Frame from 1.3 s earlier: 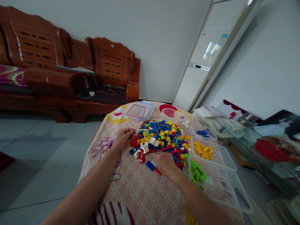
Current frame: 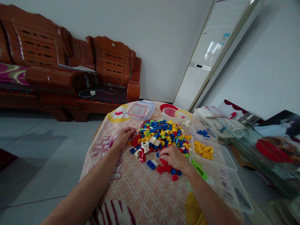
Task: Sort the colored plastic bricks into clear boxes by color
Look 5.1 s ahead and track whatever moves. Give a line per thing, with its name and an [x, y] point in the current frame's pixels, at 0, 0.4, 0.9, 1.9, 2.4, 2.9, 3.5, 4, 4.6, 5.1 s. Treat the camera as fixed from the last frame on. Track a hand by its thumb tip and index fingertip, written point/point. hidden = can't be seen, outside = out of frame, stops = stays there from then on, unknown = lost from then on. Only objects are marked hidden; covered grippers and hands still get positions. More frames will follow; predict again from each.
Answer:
small white brick: [155, 162] [155, 163] [158, 158] hidden hidden hidden hidden hidden hidden hidden
white plastic brick: [153, 140] [153, 140] [153, 140] [153, 140] [153, 144] [160, 146] [160, 149] [161, 150] [185, 127] hidden
right hand: [163, 156]/[160, 159] [155, 167]/[153, 163] [158, 162]/[156, 162] [160, 151]/[155, 143] [149, 164]/[147, 155] [166, 152]/[167, 154] [163, 151]/[161, 151] [164, 154]/[160, 151] [184, 135]/[185, 130] [171, 143]/[168, 139]

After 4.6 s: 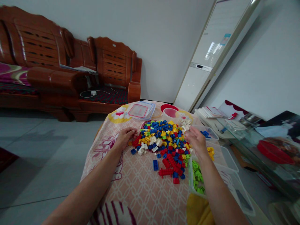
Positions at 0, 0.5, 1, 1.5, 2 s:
square white brick: [159, 142] [159, 142] [159, 143] [156, 150] [158, 150]
right hand: [185, 136]/[186, 131] [172, 144]/[169, 140] [160, 156]/[156, 146] [157, 157]/[154, 155] [161, 159]/[157, 156]

